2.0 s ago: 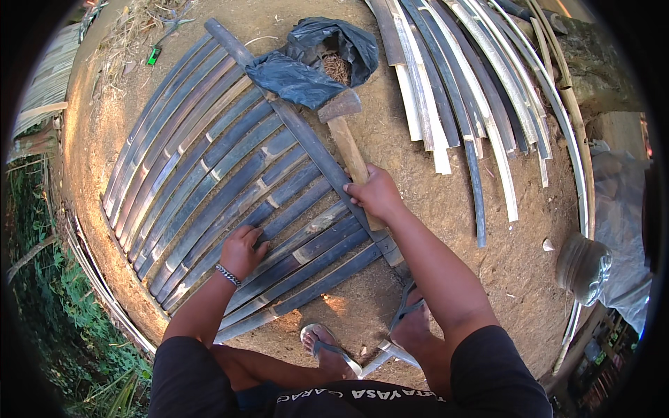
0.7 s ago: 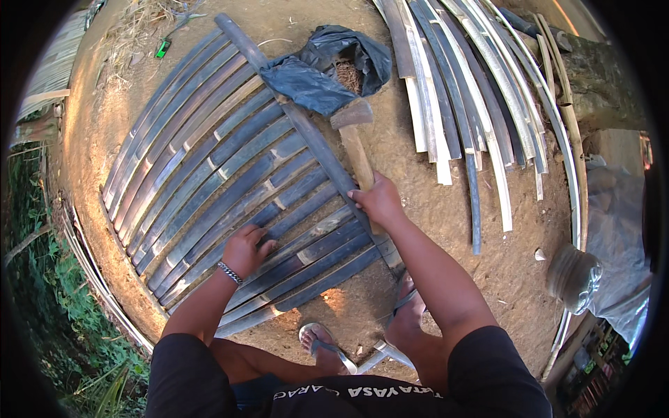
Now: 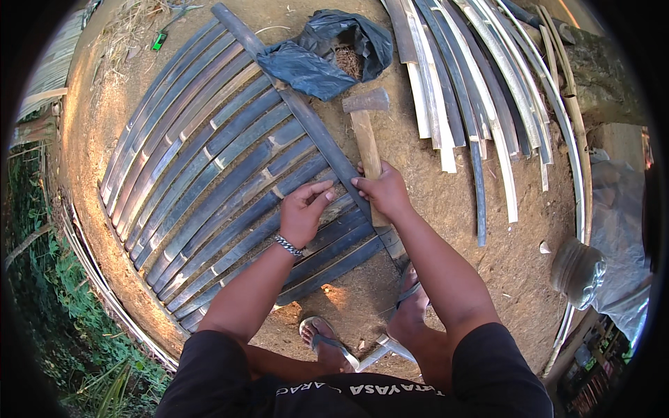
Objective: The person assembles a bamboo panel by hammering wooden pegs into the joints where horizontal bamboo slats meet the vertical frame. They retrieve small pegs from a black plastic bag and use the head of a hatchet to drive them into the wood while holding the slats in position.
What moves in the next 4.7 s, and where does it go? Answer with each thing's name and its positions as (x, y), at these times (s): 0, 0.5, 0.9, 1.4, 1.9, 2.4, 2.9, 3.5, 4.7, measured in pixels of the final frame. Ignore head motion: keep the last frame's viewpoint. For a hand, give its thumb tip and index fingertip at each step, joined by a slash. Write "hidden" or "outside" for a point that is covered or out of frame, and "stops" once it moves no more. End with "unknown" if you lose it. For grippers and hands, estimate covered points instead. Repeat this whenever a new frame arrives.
hatchet with wooden handle: (368, 146) (367, 146) (370, 145) (379, 169) (384, 184) (383, 186) (393, 181) (383, 186) (405, 192)
small thin peg: (336, 183) (331, 181) (347, 170) (347, 170) (349, 171) (347, 171) (349, 171) hidden hidden
left hand: (329, 191)/(331, 185) (327, 182)/(328, 180) (343, 171)/(341, 169) (344, 172)/(342, 169) (345, 174)/(343, 171) (342, 176)/(340, 171) (342, 176)/(343, 166) (327, 95)/(304, 71) (328, 96)/(307, 72)
right hand: (353, 180)/(360, 170) (352, 181)/(360, 171) (355, 180)/(361, 170) (383, 200)/(387, 184) (405, 212)/(402, 190) (404, 210)/(398, 189) (405, 209)/(403, 188) (401, 213)/(397, 187) (411, 214)/(406, 192)

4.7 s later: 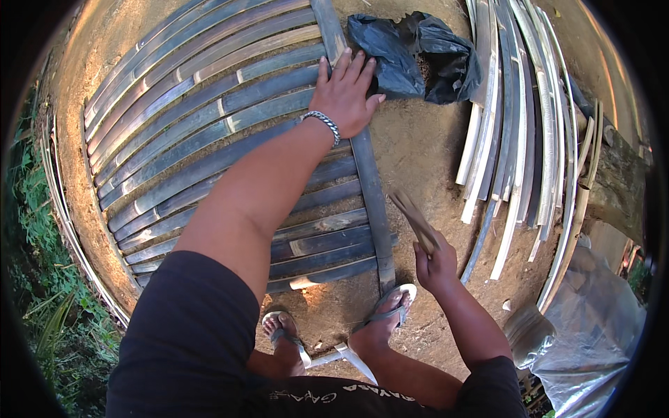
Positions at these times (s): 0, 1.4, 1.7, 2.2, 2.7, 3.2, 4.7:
hatchet with wooden handle: (417, 225) (445, 256) (434, 239) (410, 210) (439, 211) (494, 249) (423, 222)
right hand: (414, 246)/(418, 225) (413, 242)/(414, 225) (411, 240)/(413, 225) (414, 239)/(420, 224) (427, 238)/(434, 229) (485, 294)/(496, 278) (411, 244)/(415, 219)

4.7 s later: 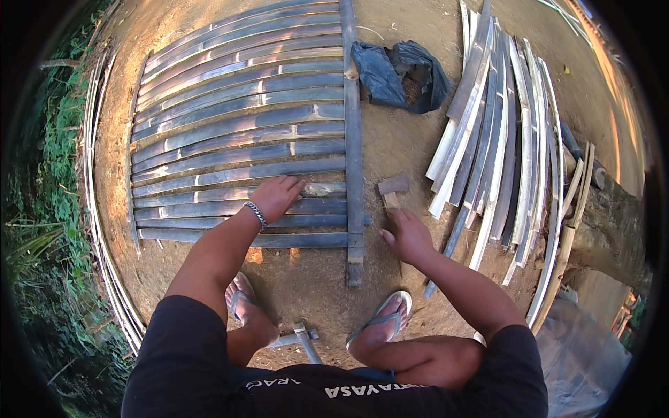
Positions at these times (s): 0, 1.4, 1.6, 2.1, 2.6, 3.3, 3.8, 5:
hatchet with wooden handle: (395, 209) (390, 193) stops
dark bamboo slat: (235, 175) (223, 177) (225, 178) (210, 175) (206, 158) (214, 159) (204, 159) (200, 162)
left hand: (296, 197)/(302, 182) (256, 179)/(242, 174) (238, 175)/(221, 172) (247, 153)/(214, 159) (245, 137)/(211, 144) (248, 135)/(208, 147) unknown
right hand: (383, 232)/(390, 211) (352, 197)/(361, 171) (334, 174)/(333, 153) (327, 156)/(327, 141) (327, 156)/(329, 140) unknown

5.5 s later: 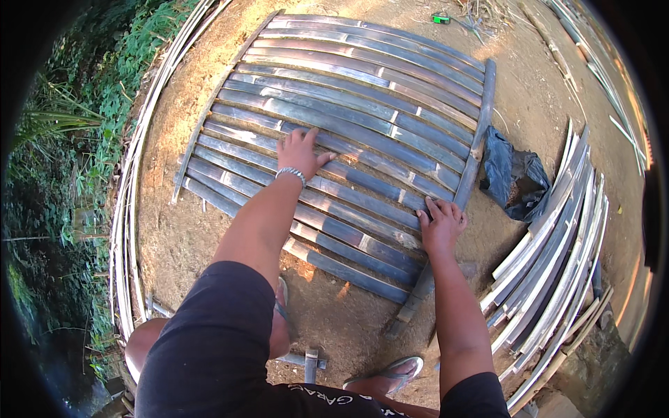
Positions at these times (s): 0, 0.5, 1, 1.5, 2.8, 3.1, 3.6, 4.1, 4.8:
dark bamboo slat: (311, 160) (309, 159) (311, 155) (319, 179) stops
pale weathered bamboo slat: (311, 183) (311, 183) (311, 183) (306, 178) (301, 192) (310, 198) (308, 194) (304, 189) (317, 195)
left hand: (330, 155)/(314, 131) (312, 166)/(301, 145) (306, 170)/(300, 149) (286, 179)/(293, 167) (287, 186)/(292, 172) (279, 192)/(287, 179) (282, 188)/(292, 178) (281, 186)/(293, 174) (331, 216)/(339, 199)
right hand: (419, 214)/(428, 200) (420, 214)/(428, 200) (417, 217)/(428, 203) (410, 230)/(418, 218) (416, 229)/(422, 216) (433, 253)/(441, 241) (422, 255)/(429, 243) (422, 254)/(429, 241) (453, 263)/(464, 255)

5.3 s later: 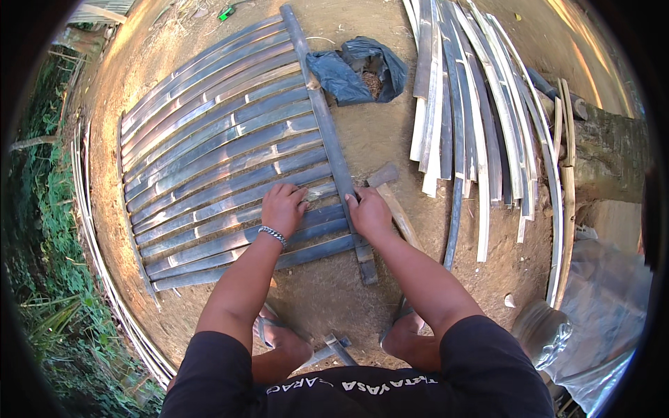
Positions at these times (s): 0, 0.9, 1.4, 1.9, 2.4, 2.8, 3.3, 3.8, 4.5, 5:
small thin peg: hidden hidden hidden hidden hidden hidden hidden hidden (376, 74) (392, 143)
left hand: (305, 205)/(303, 191) (304, 204)/(301, 191) (342, 194)/(328, 148) (342, 198)/(330, 151) (347, 198)/(334, 153) stops
right hand: (348, 197)/(354, 189) (345, 198)/(352, 188) (342, 202)/(350, 192) (344, 208)/(350, 194) (379, 106)/(374, 101) (375, 99)/(372, 94) (380, 96)/(375, 95) (381, 96)/(377, 95) (375, 74)/(375, 76) (397, 132)/(394, 137)

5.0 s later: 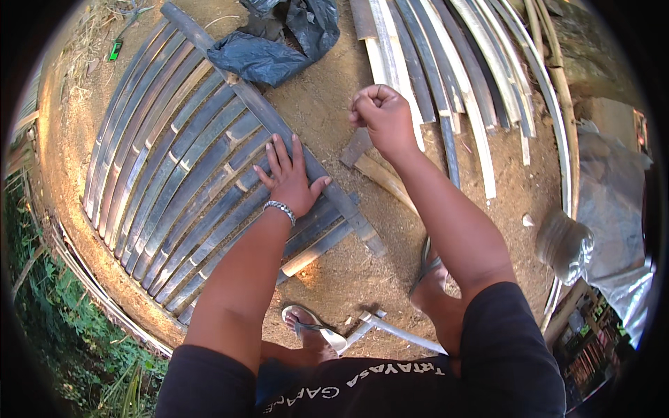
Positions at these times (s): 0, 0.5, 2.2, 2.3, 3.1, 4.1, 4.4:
small thin peg: (353, 110) (447, 236) (330, 171) stops
left hand: (326, 180)/(290, 138) (331, 171)/(298, 128) (306, 168)/(316, 147) (306, 169)/(316, 148) (321, 180)/(319, 165) (322, 176)/(320, 172) (321, 174)/(320, 173)
right hand: (354, 95)/(354, 100) (445, 223)/(446, 225) (329, 176)/(331, 173) stops

